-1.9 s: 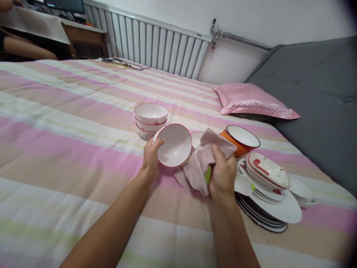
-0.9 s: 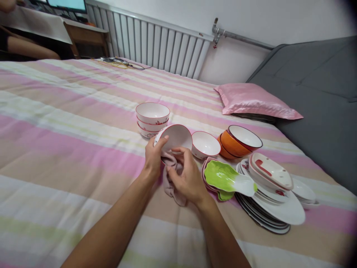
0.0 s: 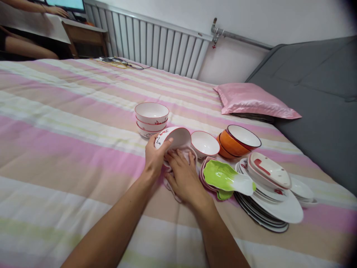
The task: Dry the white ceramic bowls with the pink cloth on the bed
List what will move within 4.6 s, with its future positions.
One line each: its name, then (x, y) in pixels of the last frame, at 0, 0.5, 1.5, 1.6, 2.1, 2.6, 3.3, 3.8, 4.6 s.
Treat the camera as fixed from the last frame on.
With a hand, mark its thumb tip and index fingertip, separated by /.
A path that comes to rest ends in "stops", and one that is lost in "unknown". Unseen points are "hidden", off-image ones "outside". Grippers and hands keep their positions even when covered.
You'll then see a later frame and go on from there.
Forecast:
pink cloth: (177, 168) (179, 161) (172, 175) stops
right hand: (167, 173)/(163, 155) (165, 176)/(159, 154) (178, 169)/(162, 156) (179, 169)/(163, 156) (172, 173)/(159, 155) (175, 171)/(161, 157) (178, 167)/(166, 156) (173, 172)/(159, 156) (179, 167)/(164, 158)

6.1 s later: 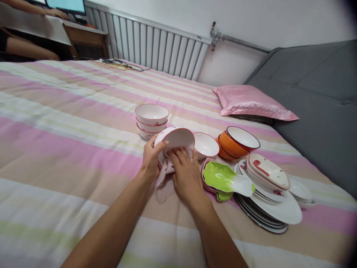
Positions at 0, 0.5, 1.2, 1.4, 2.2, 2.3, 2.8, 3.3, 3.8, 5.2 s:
white ceramic bowl with red rim: (176, 144) (176, 145) (176, 144) (176, 144) (176, 144) (176, 144) (177, 143) (177, 139) (183, 141) (172, 139)
left hand: (168, 141)/(169, 133) (168, 140)/(170, 133) (168, 141)/(169, 132) (169, 141)/(169, 132) (167, 140)/(169, 133) (167, 140)/(169, 132) (168, 140)/(169, 132) (173, 140)/(170, 132) (181, 152)/(175, 129) (166, 142)/(163, 131)
right hand: (177, 168)/(168, 152) (172, 176)/(159, 156) (178, 170)/(166, 155) (179, 170)/(170, 150) (171, 175)/(159, 152) (170, 174)/(159, 155) (180, 170)/(164, 158) (180, 167)/(166, 156) (174, 164)/(168, 154) (178, 164)/(171, 152)

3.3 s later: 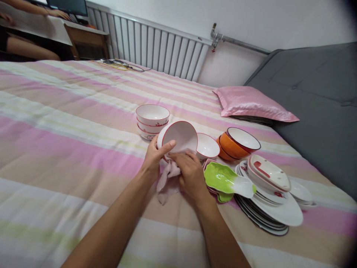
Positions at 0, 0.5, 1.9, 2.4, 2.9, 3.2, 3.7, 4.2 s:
left hand: (175, 141)/(171, 133) (183, 152)/(176, 130) (167, 142)/(164, 132) (171, 144)/(167, 134) stops
right hand: (181, 167)/(167, 157) (175, 165)/(169, 154) (179, 165)/(172, 152) (172, 173)/(161, 156) (175, 171)/(163, 156) (179, 167)/(173, 152) (176, 171)/(167, 151) (170, 174)/(161, 149)

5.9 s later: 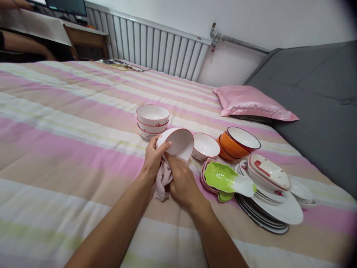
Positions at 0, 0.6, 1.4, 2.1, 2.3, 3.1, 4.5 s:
white ceramic bowl with red rim: (176, 144) (172, 149) (179, 152) stops
left hand: (171, 141)/(169, 135) (172, 149)/(167, 138) (168, 152)/(172, 138) (165, 152)/(171, 138) (165, 154)/(164, 142) (160, 156)/(157, 163) (162, 157)/(158, 162)
right hand: (171, 174)/(162, 152) (175, 177)/(164, 168) unknown

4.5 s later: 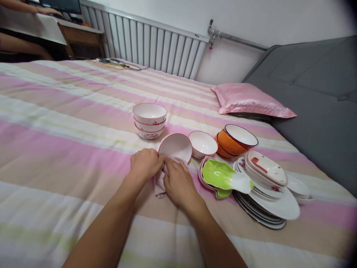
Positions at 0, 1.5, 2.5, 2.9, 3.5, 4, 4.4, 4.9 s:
pink cloth: (161, 180) (176, 165) (172, 170) (169, 173) (167, 176) (165, 180) stops
left hand: (159, 156)/(155, 161) (159, 153)/(155, 161) (167, 158)/(159, 164) (168, 158)/(159, 164) (166, 161)/(158, 165) stops
right hand: (167, 173)/(162, 161) (190, 158)/(190, 150) (180, 159)/(182, 154) (172, 161)/(174, 148) (173, 167)/(166, 149) (172, 167)/(165, 167) (173, 168)/(170, 167) (173, 165)/(178, 150)

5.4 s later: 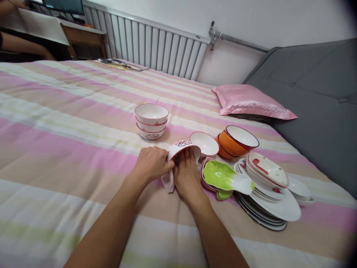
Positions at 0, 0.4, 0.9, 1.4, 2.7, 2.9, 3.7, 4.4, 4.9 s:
white ceramic bowl with red rim: (184, 152) (183, 151) (182, 152) (178, 151) (173, 147) (169, 146) (174, 159) (176, 160) (173, 166)
pink cloth: (168, 179) (168, 178) (167, 179) (164, 178) (170, 165) (178, 158) (187, 146) (183, 153) (174, 161)
left hand: (170, 162)/(162, 164) (169, 160)/(162, 164) (167, 159)/(161, 164) (164, 152)/(157, 159) (155, 150)/(154, 150) (153, 148)/(154, 151) (165, 151)/(172, 143) (172, 162)/(177, 145) (178, 168)/(181, 155)
right hand: (175, 164)/(181, 150) (175, 165)/(179, 155) (174, 166)/(171, 161) (166, 170)/(162, 171) (178, 164)/(171, 163) (184, 157)/(181, 153) (190, 154)/(192, 138) (194, 161)/(184, 145) (182, 160)/(170, 154)

